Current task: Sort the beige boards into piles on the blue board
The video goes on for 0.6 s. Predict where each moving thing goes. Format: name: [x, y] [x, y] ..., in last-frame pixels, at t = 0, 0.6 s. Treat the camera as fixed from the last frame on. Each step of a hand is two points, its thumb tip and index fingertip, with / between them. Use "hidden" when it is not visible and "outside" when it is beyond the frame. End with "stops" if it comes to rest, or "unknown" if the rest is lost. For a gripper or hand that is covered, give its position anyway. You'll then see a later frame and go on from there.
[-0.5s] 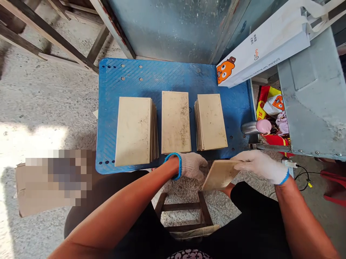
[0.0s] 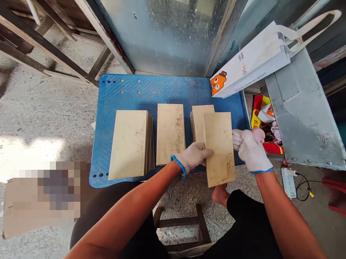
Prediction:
single beige board: [219, 149] [211, 132]
left hand: [216, 154]/[215, 155] [205, 136]/[204, 133]
right hand: [239, 132]/[238, 140] [219, 127]/[217, 129]

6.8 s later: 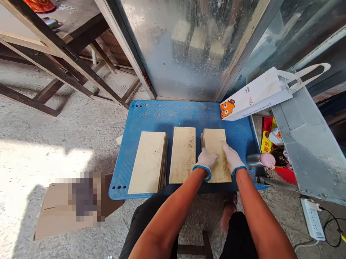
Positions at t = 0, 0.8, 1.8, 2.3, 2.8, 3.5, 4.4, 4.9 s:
bundle of beige boards: [216, 154] [217, 155] [218, 160] [228, 178] [239, 214] [211, 208] [213, 203] [211, 200]
left hand: [217, 156]/[211, 152] [219, 160]/[210, 153] [214, 161]/[210, 157] [228, 182]/[219, 172] [217, 225]/[217, 203] [197, 211]/[200, 198] [201, 208]/[202, 200] [203, 202]/[199, 196]
right hand: [222, 145]/[219, 144] [226, 145]/[220, 146] [226, 149]/[225, 149] [238, 169]/[235, 164] [240, 229]/[242, 206] [220, 215]/[214, 197] unknown

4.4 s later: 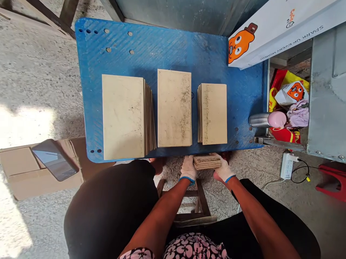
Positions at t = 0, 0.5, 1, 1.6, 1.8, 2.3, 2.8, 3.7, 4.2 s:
bundle of beige boards: [213, 114] [213, 114] [213, 114] [214, 115] [214, 115] [214, 115] [215, 116] [240, 116] [236, 181]

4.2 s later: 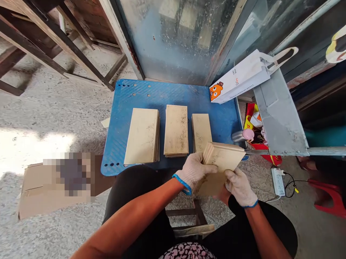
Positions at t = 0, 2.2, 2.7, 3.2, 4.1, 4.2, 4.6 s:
bundle of beige boards: [219, 169] [198, 174] stops
bundle of beige boards: [202, 131] [202, 131] [202, 131] [202, 132] [205, 133] [208, 131] [227, 131]
right hand: [227, 171]/[223, 161] [202, 182]/[199, 178] unknown

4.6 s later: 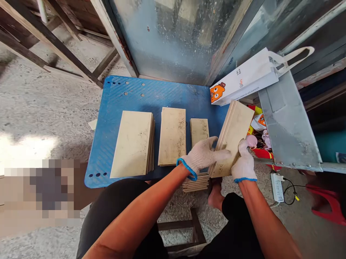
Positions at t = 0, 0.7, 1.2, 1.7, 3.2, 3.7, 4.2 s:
bundle of beige boards: [231, 140] [224, 190] [213, 224] [196, 202] [197, 192] stops
left hand: [230, 156]/[223, 143] [213, 208]/[215, 199] [192, 235]/[202, 216] [190, 200]/[189, 193] [200, 155]/[196, 150] [200, 152]/[193, 149] [201, 152]/[203, 152]
right hand: [243, 142]/[234, 139] [236, 189]/[246, 162] [217, 231]/[211, 216] [201, 208]/[199, 199] [207, 149]/[206, 147] [207, 145]/[205, 149] [212, 142]/[210, 148]

